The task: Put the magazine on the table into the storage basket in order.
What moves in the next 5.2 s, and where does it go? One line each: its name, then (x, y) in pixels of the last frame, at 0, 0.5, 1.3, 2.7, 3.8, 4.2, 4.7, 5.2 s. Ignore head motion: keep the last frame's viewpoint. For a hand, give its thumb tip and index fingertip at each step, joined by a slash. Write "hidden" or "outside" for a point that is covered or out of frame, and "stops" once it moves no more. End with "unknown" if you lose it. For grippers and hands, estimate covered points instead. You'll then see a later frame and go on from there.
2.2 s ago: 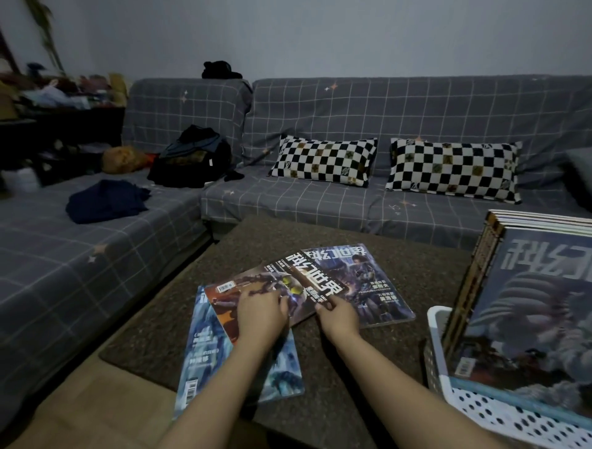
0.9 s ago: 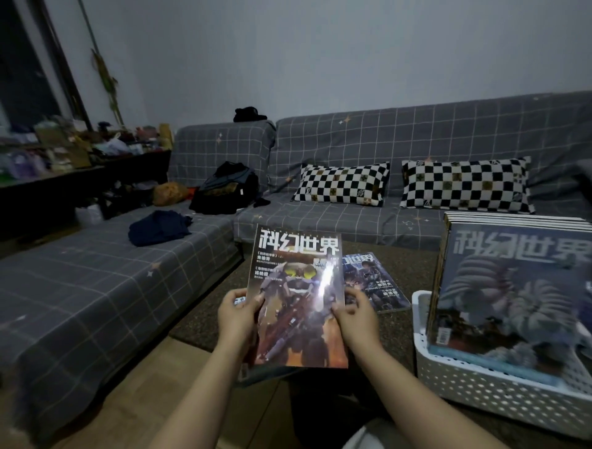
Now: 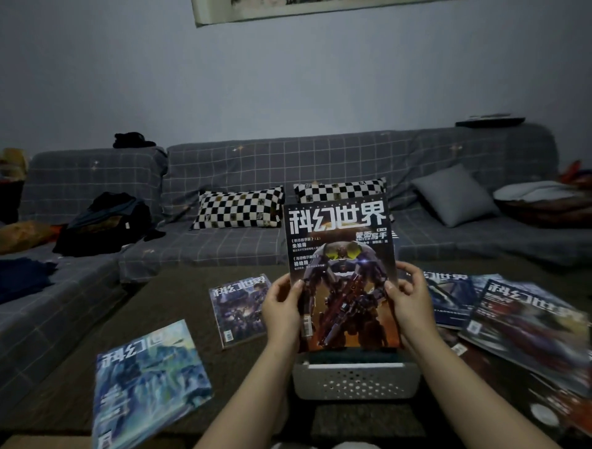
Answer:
brown magazine with yellow-eyed robot cover: (343, 276) (354, 310) (351, 305) (358, 299) (358, 299) (358, 299) hidden hidden
light blue magazine with icy cliffs cover: (148, 384) (148, 384) (148, 384) (154, 376) (225, 311) (333, 268) (353, 302) (355, 304)
left hand: (300, 282)/(297, 275) (315, 309)/(310, 296) (306, 302)/(302, 296) (143, 397)/(129, 394) (167, 343)/(160, 334) (288, 295)/(282, 286) (312, 311)/(300, 283) (306, 310)/(297, 286)
right hand: (385, 282)/(391, 265) (396, 311)/(400, 304) (393, 306)/(399, 294) (193, 381)/(206, 367) (264, 325)/(272, 317) (371, 290)/(378, 284) (389, 317)/(393, 301) (386, 305)/(399, 283)

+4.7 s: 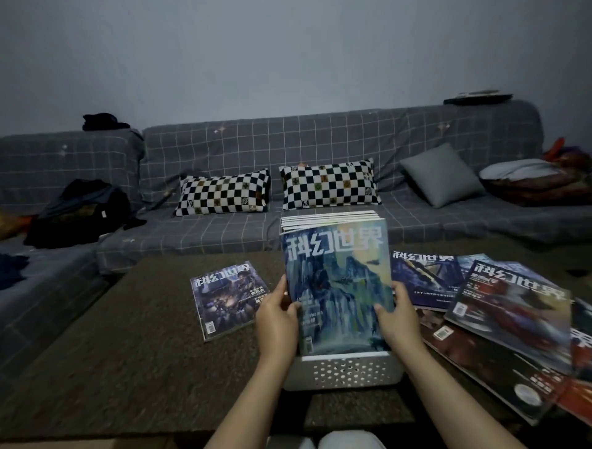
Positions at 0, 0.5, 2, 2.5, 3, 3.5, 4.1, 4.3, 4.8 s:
light blue magazine with icy cliffs cover: (339, 290) (341, 292) (352, 282) (352, 282) (352, 282) (352, 282) (352, 282) hidden hidden
purple magazine with cat and mouse cover: (229, 297) (229, 297) (220, 295) (235, 299) (211, 306) (171, 297) (316, 257) (339, 271) (340, 287)
left hand: (295, 301)/(282, 272) (289, 301)/(279, 275) (200, 300)/(203, 299) (204, 304)/(204, 303) (185, 317)/(181, 319) (117, 331)/(114, 320) (268, 286)/(259, 267) (300, 292)/(292, 277) (294, 298)/(292, 284)
right hand: (375, 305)/(379, 288) (372, 292)/(386, 269) (219, 293)/(225, 278) (229, 306)/(257, 300) (213, 313)/(242, 310) (204, 298)/(217, 273) (353, 269)/(364, 252) (373, 284)/(383, 271) (377, 300)/(384, 295)

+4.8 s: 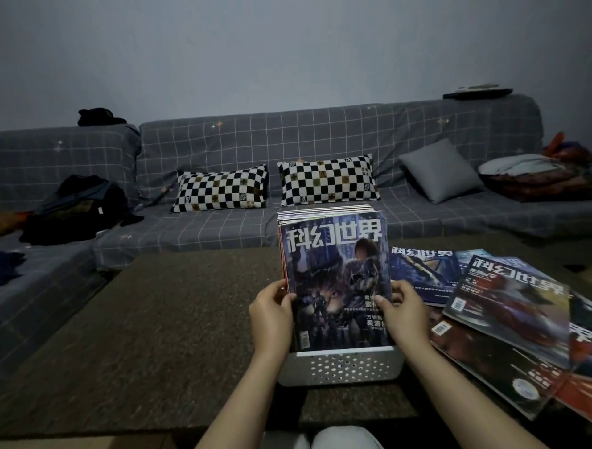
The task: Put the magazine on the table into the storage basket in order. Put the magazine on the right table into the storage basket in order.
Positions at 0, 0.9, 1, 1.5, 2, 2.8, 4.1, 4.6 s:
amber magazine with red spacecraft cover: (511, 305) (511, 305) (511, 305) (511, 305) (516, 301) (527, 302) (335, 286) (338, 287)
left hand: (291, 293)/(289, 279) (315, 302)/(306, 293) (336, 303)/(331, 296) (468, 313)/(461, 307) (475, 300)/(460, 296) (469, 303)/(462, 301) (294, 296)/(287, 277) (291, 294)/(282, 276)
right hand: (374, 295)/(382, 290) (383, 306)/(391, 293) (390, 307)/(395, 294) (505, 326)/(506, 318) (537, 330)/(546, 325) (574, 341)/(570, 336) (376, 298)/(382, 284) (377, 288)/(387, 274)

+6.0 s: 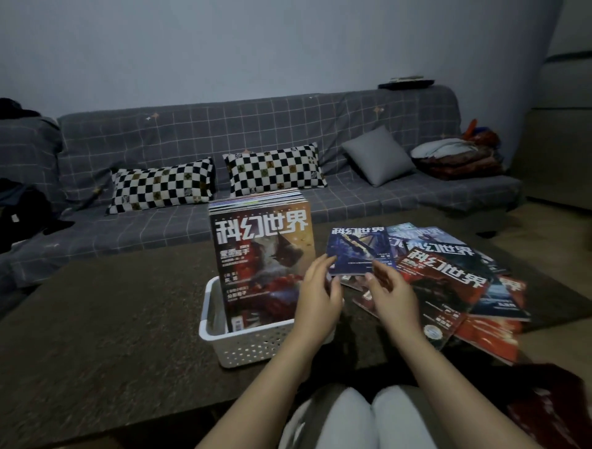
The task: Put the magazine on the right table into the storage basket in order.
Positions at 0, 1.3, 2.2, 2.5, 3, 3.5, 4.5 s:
red magazine with dark armored figure cover: (435, 292) (449, 322) (272, 232) (265, 256) (272, 271) stops
left hand: (336, 276)/(335, 257) (410, 306)/(398, 299) (232, 247)/(220, 234) (228, 273)/(218, 268) (230, 277)/(218, 263) (235, 277)/(210, 259) (392, 270)/(380, 254)
right hand: (366, 275)/(371, 261) (488, 332)/(505, 311) (311, 240)/(318, 218) (301, 260)/(307, 245) (305, 269)/(316, 252) (302, 268)/(308, 250) (410, 278)/(412, 267)

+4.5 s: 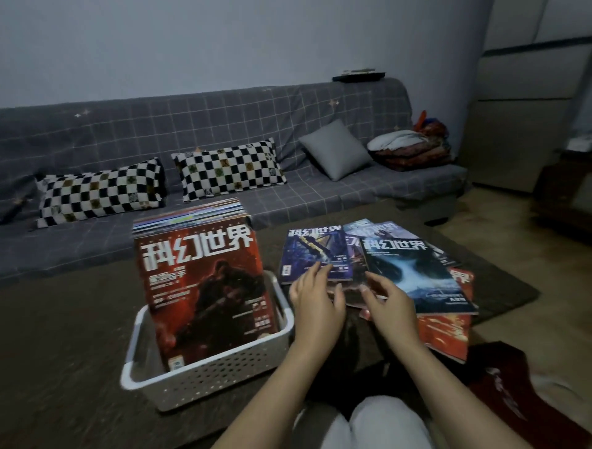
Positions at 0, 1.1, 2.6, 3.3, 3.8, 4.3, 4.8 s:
dark teal magazine with light beam cover: (413, 273) (404, 275) (217, 290) (213, 291) (200, 294) stops
left hand: (341, 281)/(331, 262) (378, 274)/(372, 261) (177, 331)/(153, 323) (172, 319)/(146, 303) (300, 273)/(293, 256) (320, 251)/(306, 245) (311, 253)/(287, 252)
right hand: (362, 285)/(364, 272) (416, 303)/(439, 294) (257, 303)/(265, 287) (256, 298)/(267, 281) (330, 265)/(334, 253) (346, 259)/(350, 250) (337, 259)/(351, 251)

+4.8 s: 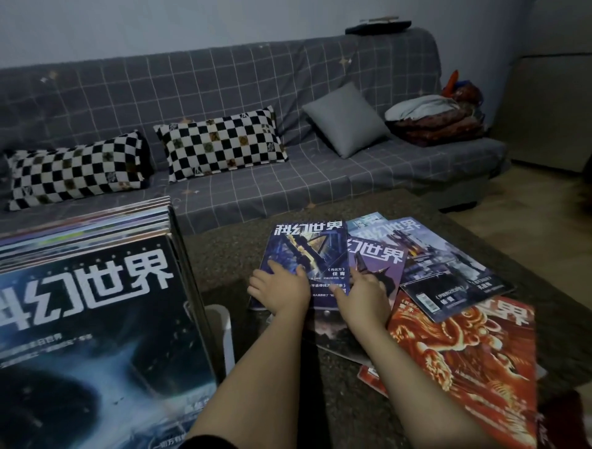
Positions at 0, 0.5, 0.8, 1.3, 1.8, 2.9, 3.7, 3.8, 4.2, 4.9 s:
navy magazine with gold-lit structure cover: (305, 262) (340, 287) (369, 311) (219, 299) (83, 329) (101, 368) (85, 367) stops
lilac magazine with spiked ship cover: (365, 282) (365, 282) (365, 282) (365, 282) (365, 282) (365, 282) (365, 282) (339, 292) (348, 295) (401, 327)
left hand: (298, 266)/(267, 262) (310, 293)/(278, 278) (319, 313)/(301, 297) (111, 335)/(89, 315) outside (11, 437)/outside (326, 313)/(325, 294) (319, 305)/(310, 289) (314, 303)/(291, 294) (328, 356)/(311, 342)
right hand: (332, 279)/(354, 264) (374, 304)/(389, 296) (420, 345)/(432, 325) (318, 362)/(331, 322) (161, 356)/(163, 342) (178, 375)/(207, 338) (368, 337)/(377, 320) (365, 333)/(379, 314) (376, 318)/(388, 315) (475, 403)/(486, 383)

